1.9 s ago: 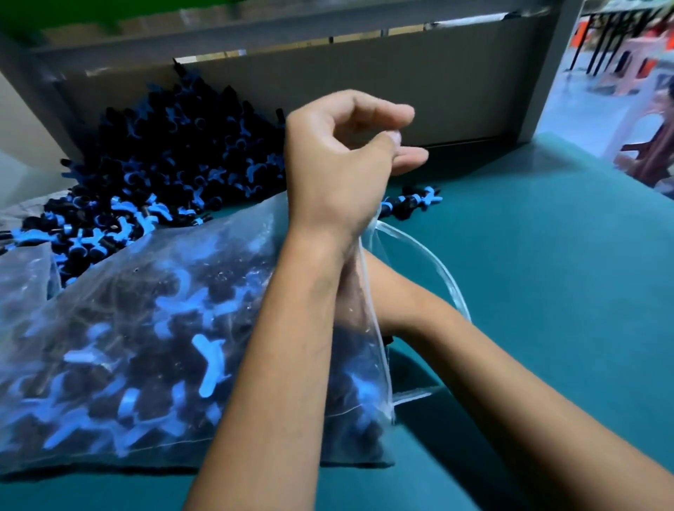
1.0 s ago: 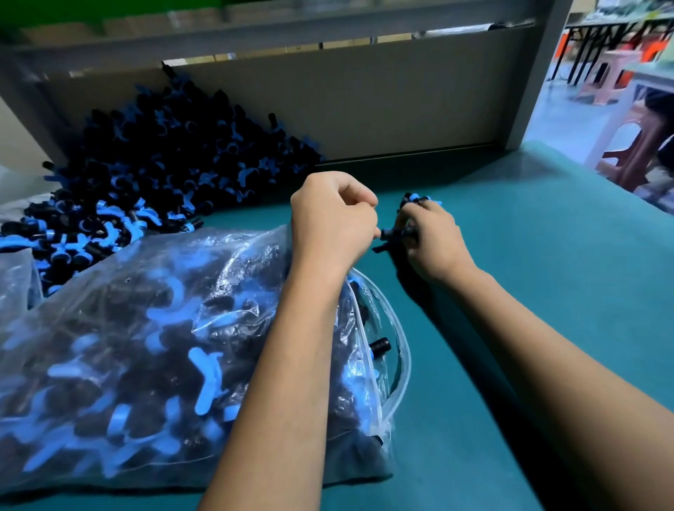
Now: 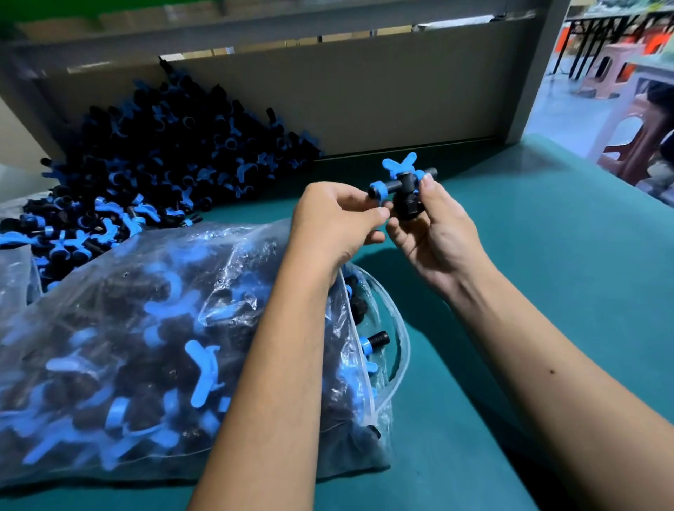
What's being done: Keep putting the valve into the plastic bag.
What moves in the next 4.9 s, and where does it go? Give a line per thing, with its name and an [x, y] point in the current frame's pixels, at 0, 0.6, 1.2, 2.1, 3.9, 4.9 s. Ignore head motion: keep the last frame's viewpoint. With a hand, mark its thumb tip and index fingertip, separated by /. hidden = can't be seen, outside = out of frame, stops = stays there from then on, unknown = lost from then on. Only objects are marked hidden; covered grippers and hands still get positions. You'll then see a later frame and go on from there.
black and blue valve: [405, 188] [388, 196] [384, 199] [390, 181] hidden hidden
left hand: [377, 215]/[377, 213] [368, 196]/[361, 199] [377, 205]/[368, 206] [360, 135]/[355, 183] [356, 99]/[368, 103] [380, 199]/[373, 200]
right hand: [418, 177]/[401, 180] [400, 188]/[393, 193] [393, 195]/[389, 198] [403, 190]/[385, 205] [314, 285]/[313, 284] [416, 192]/[429, 177]

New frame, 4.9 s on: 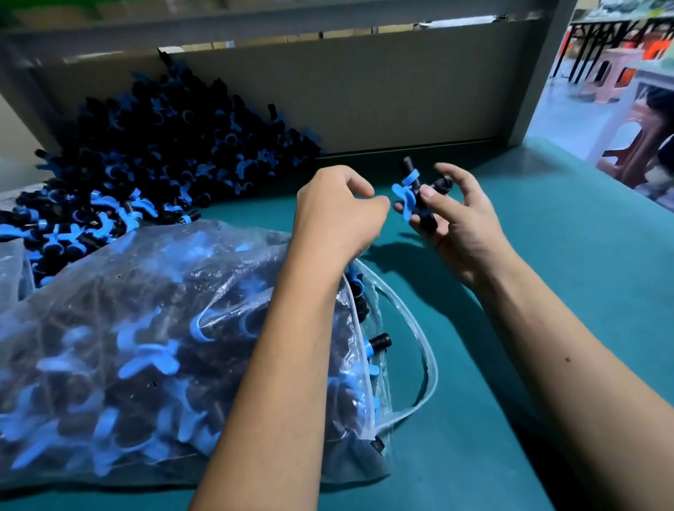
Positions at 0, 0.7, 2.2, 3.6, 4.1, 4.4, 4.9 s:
clear plastic bag of valves: [187, 360] [185, 360] [184, 359] [164, 356] [161, 344] [169, 277] [179, 258]
black and blue valve: [420, 196] [384, 192] [385, 172] hidden hidden hidden hidden
left hand: [384, 199]/[377, 199] [374, 206]/[372, 198] [391, 165]/[372, 190] [374, 101]/[379, 113] [291, 171]/[294, 172] [286, 160]/[291, 156] [296, 159]/[302, 155]
right hand: [420, 192]/[433, 177] [394, 191]/[408, 182] [376, 203]/[384, 195] [303, 269]/[296, 263] [322, 163]/[327, 164] [313, 177]/[315, 141] [292, 164]/[297, 148]

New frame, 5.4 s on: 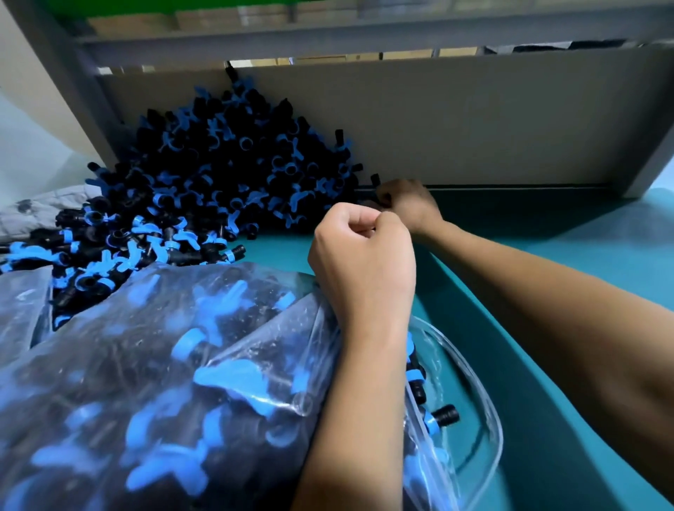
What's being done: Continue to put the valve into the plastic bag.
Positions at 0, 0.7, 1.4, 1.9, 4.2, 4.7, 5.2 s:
clear plastic bag of valves: [211, 395] [209, 501] [213, 449] [206, 452] [187, 465] [195, 397] [197, 433]
black and blue valve: [380, 190] [535, 303] [510, 306] [509, 286] hidden hidden hidden
left hand: [378, 226]/[388, 225] [549, 242]/[546, 262] [491, 319]/[470, 303] [474, 289]/[462, 291] [432, 221]/[441, 240] [417, 274]/[413, 282] [425, 274]/[425, 284]
right hand: [368, 201]/[394, 211] [540, 280]/[517, 271] [544, 294]/[531, 297] [554, 284]/[538, 270] [513, 295]/[496, 289] [378, 239]/[357, 197] [423, 263]/[414, 250]

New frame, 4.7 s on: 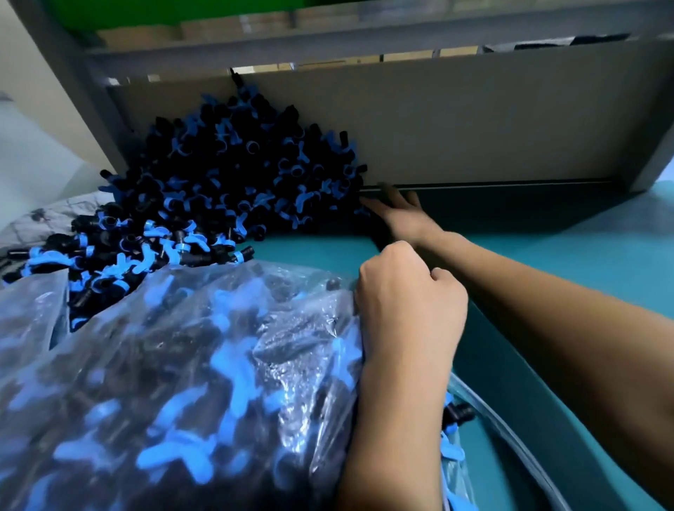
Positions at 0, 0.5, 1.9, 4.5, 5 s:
clear plastic bag of valves: [211, 390] [213, 426] [217, 437] hidden hidden
black and blue valve: hidden [429, 255] [490, 279] hidden hidden
left hand: [424, 267]/[420, 275] [432, 267]/[432, 277] [498, 285]/[459, 277] unknown
right hand: [384, 237]/[362, 197] [429, 258]/[420, 246] [506, 275]/[498, 271] [320, 231]/[325, 185] [290, 229]/[273, 167]

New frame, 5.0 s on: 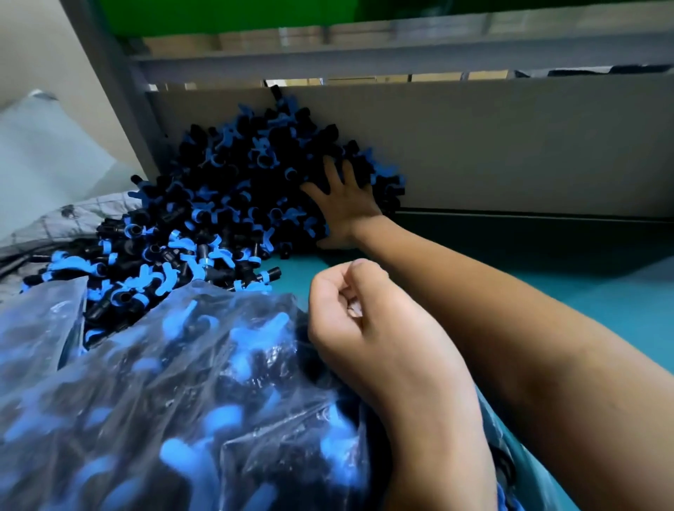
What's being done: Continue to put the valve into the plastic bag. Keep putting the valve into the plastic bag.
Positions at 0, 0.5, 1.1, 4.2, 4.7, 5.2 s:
clear plastic bag of valves: hidden [227, 475] outside outside outside outside
black and blue valve: hidden [452, 273] [598, 319] hidden hidden hidden
black and blue valve: hidden hidden outside outside outside [584, 379]
bunch of black and blue valves: [353, 190] [408, 231] [620, 318] stops
right hand: [318, 249]/[306, 183] [457, 281]/[448, 263] [622, 346]/[605, 314] [427, 487]/outside [670, 366]/outside [567, 390]/[584, 374]

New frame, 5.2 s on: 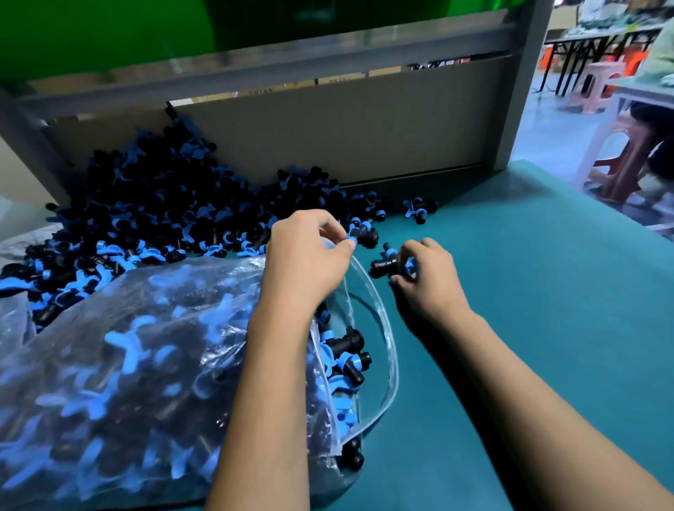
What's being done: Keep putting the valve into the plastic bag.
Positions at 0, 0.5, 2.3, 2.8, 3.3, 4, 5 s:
clear plastic bag of valves: [163, 381] [160, 385] [143, 387] [147, 384] [151, 385] [162, 389] [148, 389]
black and blue valve: [395, 264] [357, 242] hidden hidden hidden hidden hidden
black and blue valve: [362, 234] [362, 234] [362, 234] [362, 234] [382, 245] [368, 240] [395, 256]
left hand: [350, 237]/[347, 242] [358, 232]/[345, 235] [355, 164]/[356, 173] [291, 169]/[298, 172] [316, 190]/[320, 194] [357, 240]/[343, 232] [299, 149]/[311, 161]
right hand: [394, 277]/[400, 263] [376, 241]/[371, 222] unknown

